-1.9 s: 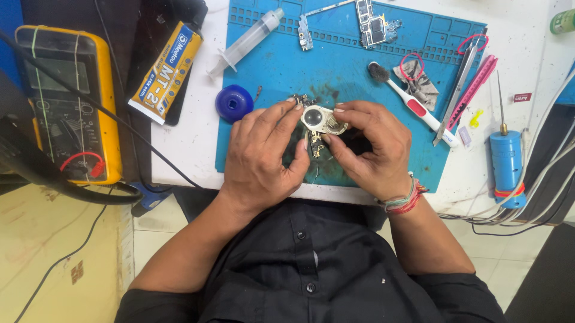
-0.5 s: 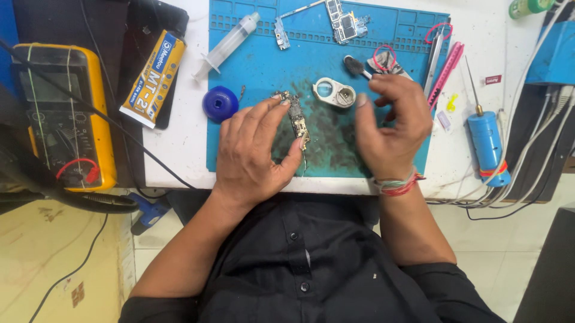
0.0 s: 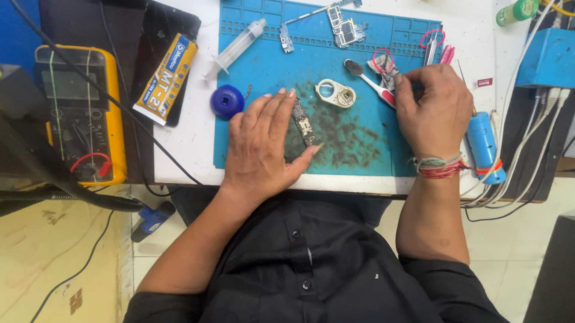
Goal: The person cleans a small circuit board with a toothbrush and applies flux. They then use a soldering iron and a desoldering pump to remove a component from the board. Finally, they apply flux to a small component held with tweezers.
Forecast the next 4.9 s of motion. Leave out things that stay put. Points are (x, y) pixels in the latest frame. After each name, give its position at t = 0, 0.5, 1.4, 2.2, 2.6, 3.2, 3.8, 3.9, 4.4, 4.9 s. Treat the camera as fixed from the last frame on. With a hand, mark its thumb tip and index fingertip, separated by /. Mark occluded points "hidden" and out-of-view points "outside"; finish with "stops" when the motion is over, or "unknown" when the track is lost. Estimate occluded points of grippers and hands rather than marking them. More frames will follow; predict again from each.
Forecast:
stained white cloth: (387, 70) (344, 130) (294, 141) (297, 149) (311, 156) (307, 178) (306, 165) (299, 155) (306, 160) (315, 145)
metal tweezers: (431, 51) (431, 51) (456, 115) (365, 128) (371, 134) (380, 152) (368, 146) (360, 135) (332, 134) (333, 146)
left hand: (315, 149)/(290, 92) (337, 169)/(326, 111) (282, 129)/(294, 126) (290, 138)/(299, 130) (311, 155)/(311, 140) (311, 157)/(317, 157) (303, 145)/(308, 145) (297, 140)/(301, 143) (301, 143)/(302, 142) (312, 141)/(317, 134)
right hand: (405, 78)/(411, 86) (368, 132)/(369, 131) (454, 122)/(461, 110) (348, 133)/(344, 120) (344, 140)/(345, 131) (344, 160)/(344, 143) (334, 150)/(347, 140) (354, 141)/(386, 117) (323, 147)/(323, 140) (321, 159)/(323, 148)

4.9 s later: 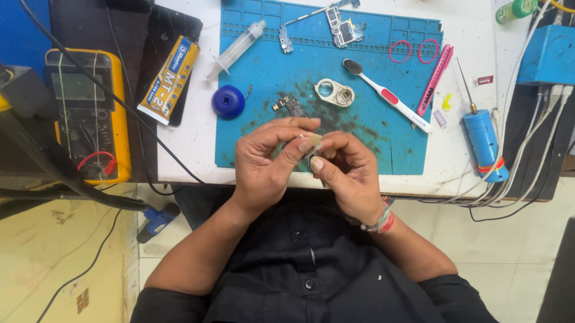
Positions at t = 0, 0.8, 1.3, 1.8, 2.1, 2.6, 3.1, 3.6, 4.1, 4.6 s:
stained white cloth: (310, 149) (325, 168) (409, 148) (423, 146) (394, 139) (362, 139) (360, 140) (358, 140) stops
metal tweezers: (329, 150) (330, 166) (455, 150) (466, 156) (436, 143) (406, 138) (405, 138) (403, 138) stops
yellow squeeze bottle: hidden hidden hidden hidden (333, 103) (298, 118) (297, 118) (297, 119) (298, 117) (300, 116)
left hand: (310, 146)/(314, 139) (323, 199)/(323, 179) (396, 75)/(397, 48) unknown
right hand: (320, 163)/(322, 152) (334, 191)/(317, 164) (414, 140)/(405, 136) (448, 147)/(438, 139) (418, 138)/(410, 134) (381, 136)/(377, 131) (381, 137)/(376, 132) (377, 136)/(373, 133) stops

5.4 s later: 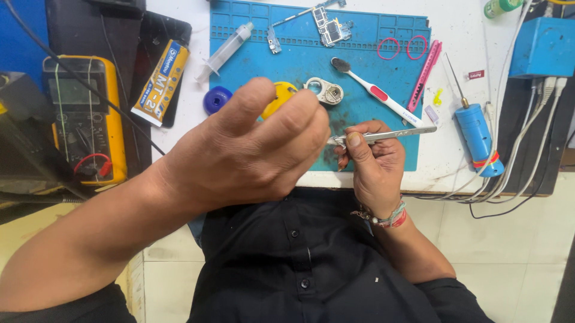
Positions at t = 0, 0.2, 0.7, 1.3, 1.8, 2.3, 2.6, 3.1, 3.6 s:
small narrow circuit board: (294, 131) (294, 131) (294, 131) (290, 130) (287, 129) (277, 135) (279, 130) (280, 124) (280, 123)
stained white cloth: (339, 141) (339, 141) (343, 139) (310, 124) (309, 126) (301, 134) (299, 134) (292, 136) (291, 134)
metal tweezers: (383, 135) (384, 136) (388, 155) (345, 148) (350, 136) (334, 154) (332, 167) stops
yellow squeeze bottle: (284, 103) (279, 104) outside outside stops
left hand: (299, 128)/(299, 114) (298, 122)/(301, 108) outside (296, 70)/(295, 41) (301, 156)/(274, 97) (278, 160)/(273, 106) (284, 153)/(270, 127) (278, 149)/(271, 126) (278, 149)/(271, 127)
right hand: (355, 137)/(350, 132) (358, 137)/(354, 132) (359, 147)/(359, 136) (318, 135)/(323, 124) (322, 133)/(322, 124) (317, 151)/(312, 138) (314, 157)/(305, 142) stops

